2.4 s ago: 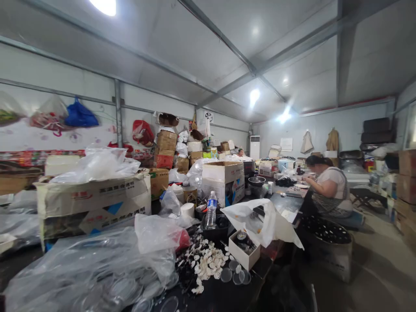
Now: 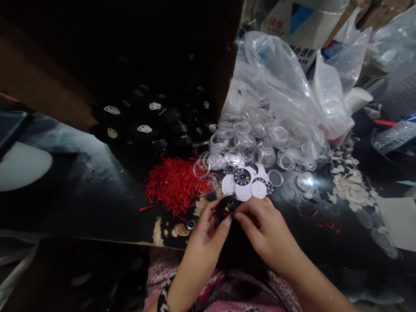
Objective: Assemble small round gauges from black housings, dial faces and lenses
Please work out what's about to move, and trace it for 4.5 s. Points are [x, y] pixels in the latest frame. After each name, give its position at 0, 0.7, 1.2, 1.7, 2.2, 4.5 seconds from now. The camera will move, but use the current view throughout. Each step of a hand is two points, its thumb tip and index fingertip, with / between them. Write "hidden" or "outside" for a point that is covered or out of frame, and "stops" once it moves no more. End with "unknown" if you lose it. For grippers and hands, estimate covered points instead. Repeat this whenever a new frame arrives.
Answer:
black round gauge housing with dial: [227, 207] [233, 219] [234, 219] [230, 223] [236, 226] hidden
clear round plastic lens: [275, 179] [275, 179] [275, 179] [276, 179] [237, 226] hidden
left hand: [229, 214]/[227, 201] [235, 223]/[235, 212] [226, 223]/[231, 207] [232, 218]/[234, 209] [234, 223]/[235, 202] [191, 83]/[187, 79]
right hand: [239, 214]/[237, 220] [243, 224]/[249, 237] [240, 220]/[239, 224] [273, 182]/[279, 169] [244, 215]/[232, 207] [228, 190]/[240, 161]

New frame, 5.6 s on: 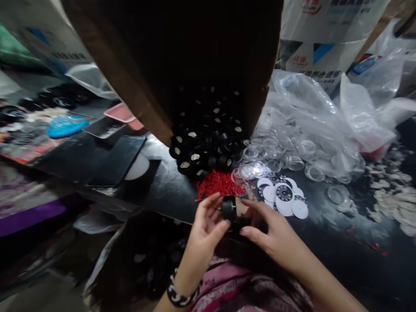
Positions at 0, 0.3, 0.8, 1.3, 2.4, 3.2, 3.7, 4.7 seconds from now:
black round gauge housing: [229, 209] [251, 223] [251, 224] [254, 213] [215, 202] [219, 202] [225, 193] [231, 202]
black printed dial face: [283, 193] [283, 193] [287, 195] [265, 210] [216, 200] [220, 201] [226, 192] [231, 201]
left hand: [217, 216]/[210, 195] [240, 224]/[244, 213] [242, 214]/[252, 211] [245, 212]/[249, 200] [219, 200]/[219, 191] [218, 202]/[220, 193] [228, 195]/[227, 187] [231, 202]/[231, 193]
right hand: [247, 227]/[245, 206] [255, 237]/[246, 208] [287, 196]/[287, 189] [269, 207]/[268, 203] [248, 195]/[248, 194] [248, 190]/[247, 185] [251, 198]/[250, 199] [246, 206]/[248, 203]

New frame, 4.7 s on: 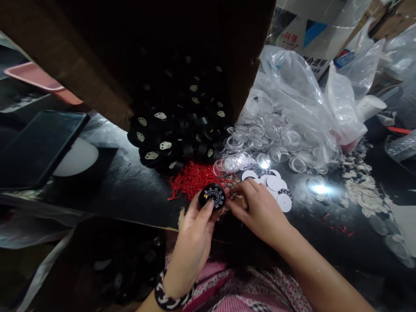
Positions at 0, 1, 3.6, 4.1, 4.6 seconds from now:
black round gauge housing: [212, 198] [237, 200] hidden hidden [248, 217]
black printed dial face: [213, 198] [237, 199] hidden hidden [249, 217]
left hand: [213, 198]/[213, 187] [235, 203]/[231, 187] unknown
right hand: [229, 201]/[232, 197] [250, 206]/[248, 210] [280, 162]/[276, 158] [282, 157]/[277, 151] [291, 170]/[277, 161]

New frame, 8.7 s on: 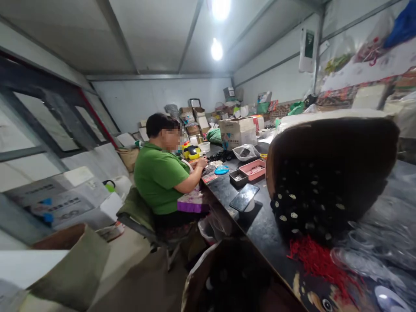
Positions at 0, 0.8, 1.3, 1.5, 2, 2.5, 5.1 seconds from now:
black round gauge housing: hidden hidden outside outside outside outside [350, 292]
black printed dial face: hidden hidden hidden hidden outside outside [350, 290]

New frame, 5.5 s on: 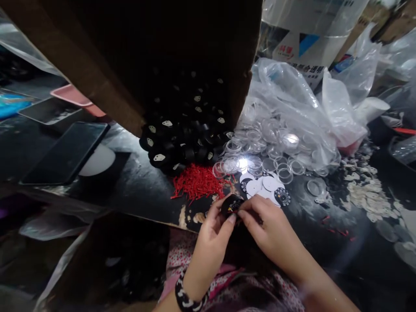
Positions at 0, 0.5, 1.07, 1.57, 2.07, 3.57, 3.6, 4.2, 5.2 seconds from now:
black round gauge housing: [231, 206] [231, 214] [235, 206] [239, 205] [241, 207] hidden hidden hidden hidden
black round gauge housing: hidden hidden hidden hidden hidden [220, 219] [221, 221] [229, 216] [238, 209]
black printed dial face: [231, 206] [233, 206] [235, 205] [241, 205] hidden hidden hidden hidden hidden
black printed dial face: [282, 197] [282, 197] [282, 197] [282, 197] [282, 197] hidden hidden [281, 195] [240, 208]
clear round plastic lens: [285, 174] [285, 174] [285, 174] [287, 174] [241, 205] hidden hidden hidden hidden
small red gauge needle: [237, 215] [236, 210] [236, 205] [241, 205] hidden hidden hidden hidden hidden
left hand: [235, 212]/[232, 199] [233, 219]/[233, 207] [229, 209]/[231, 199] [232, 205]/[233, 196] [240, 203]/[244, 193] [203, 223]/[202, 200] [212, 234]/[213, 211] [222, 209]/[229, 203] [239, 215]/[239, 198]
right hand: [243, 212]/[241, 218] [241, 218]/[241, 227] [242, 208]/[239, 208] [285, 177]/[284, 167] [247, 203]/[240, 197] [228, 224]/[223, 213] [228, 224]/[223, 213] [283, 194]/[285, 190] [243, 205]/[250, 205]

